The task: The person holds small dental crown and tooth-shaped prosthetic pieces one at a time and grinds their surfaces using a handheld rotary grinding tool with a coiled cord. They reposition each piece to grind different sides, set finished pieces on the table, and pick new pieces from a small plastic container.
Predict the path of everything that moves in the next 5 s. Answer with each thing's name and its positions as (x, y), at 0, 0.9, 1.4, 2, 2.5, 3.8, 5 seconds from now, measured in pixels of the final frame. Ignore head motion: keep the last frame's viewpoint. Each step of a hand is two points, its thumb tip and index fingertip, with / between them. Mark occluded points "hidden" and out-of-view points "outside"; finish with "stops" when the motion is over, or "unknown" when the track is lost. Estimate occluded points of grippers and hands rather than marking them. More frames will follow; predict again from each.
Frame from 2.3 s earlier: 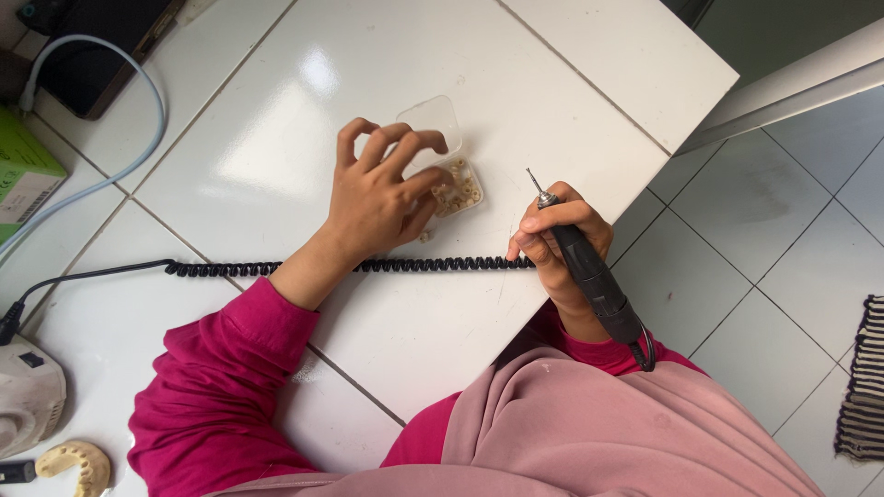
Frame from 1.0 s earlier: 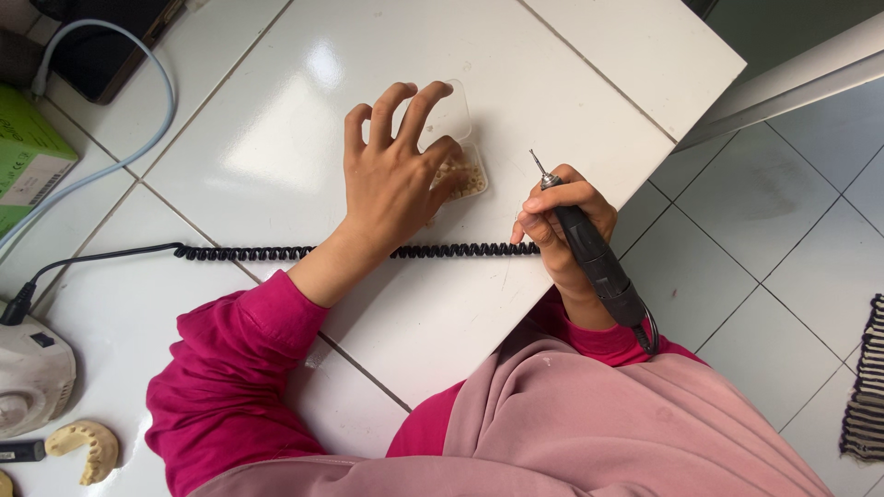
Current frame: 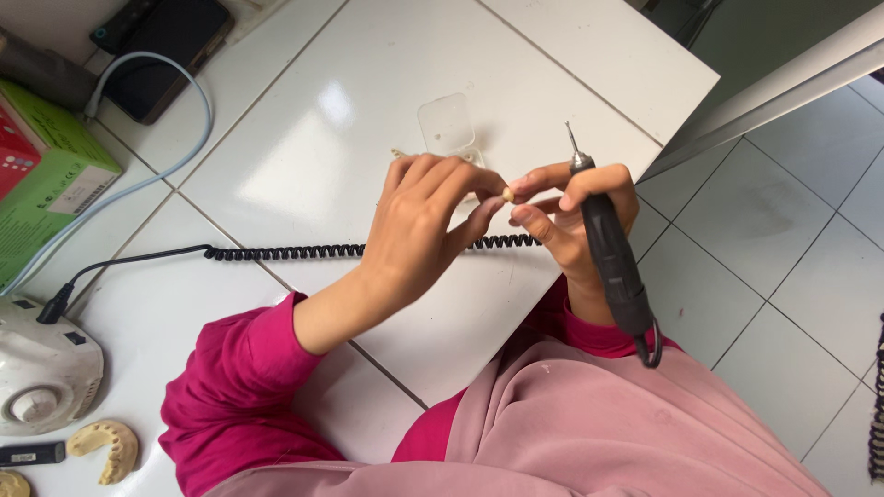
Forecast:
black rotary grinding tool with coiled cord: (609, 248) (619, 304) (612, 317) (610, 315) (611, 312) (597, 327) (589, 304)
ivory dental bridge piece: (507, 195) (514, 271) (511, 300) (513, 303) (517, 301) (508, 287) (491, 261)
left hand: (499, 206)/(493, 191) (493, 283)/(485, 267) (491, 316)/(487, 307) (490, 325)/(500, 319) (497, 322)/(499, 314) (496, 295)/(492, 272) (487, 274)/(484, 248)
right hand: (520, 208)/(568, 189) (538, 279)/(589, 263) (525, 298)/(583, 278) (534, 299)/(578, 278) (537, 306)/(573, 278) (521, 297)/(572, 279) (512, 271)/(561, 256)

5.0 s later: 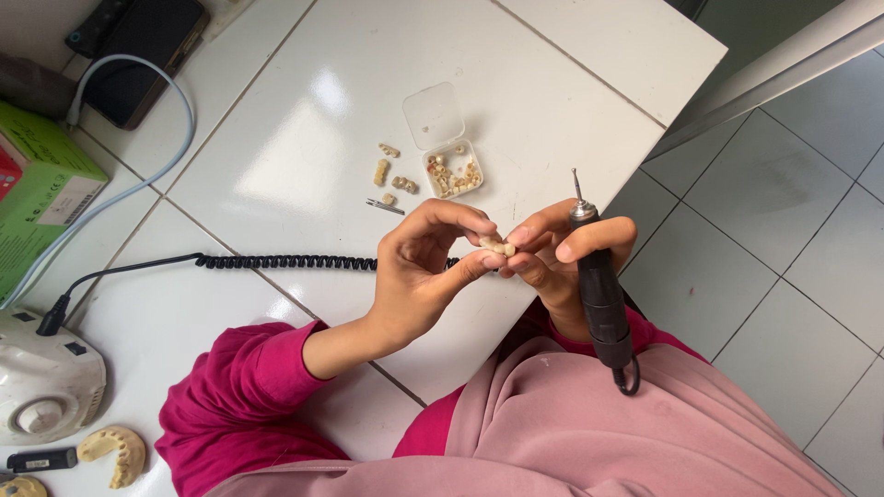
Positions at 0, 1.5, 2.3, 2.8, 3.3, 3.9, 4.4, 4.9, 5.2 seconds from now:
black rotary grinding tool with coiled cord: (599, 287) (721, 155) (674, 330) (669, 365) (666, 364) (662, 356) (659, 352) (660, 361) (662, 353)
ivory dental bridge piece: (497, 247) (476, 318) (519, 307) (507, 331) stops
left hand: (493, 261)/(490, 234) (481, 314)/(456, 315) (524, 305)/(505, 313) (511, 328)/(498, 334) (505, 332)/(492, 336) stops
right hand: (519, 256)/(569, 238) (669, 166)/(639, 154) (587, 314)/(601, 299) (571, 340)/(585, 331) (563, 345)/(578, 334) (561, 338)/(574, 328) (558, 332)/(571, 321) (562, 341)/(574, 330) (562, 336)/(576, 327)

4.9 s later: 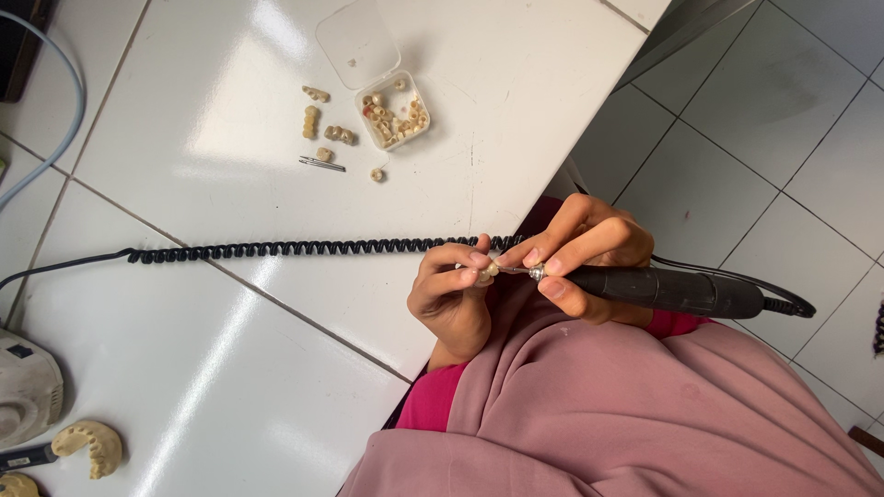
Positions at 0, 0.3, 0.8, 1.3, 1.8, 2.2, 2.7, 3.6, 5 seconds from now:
black rotary grinding tool with coiled cord: (648, 287) (649, 279) (650, 278) (652, 280) (649, 277) (649, 281) (643, 267) (634, 265) (637, 277)

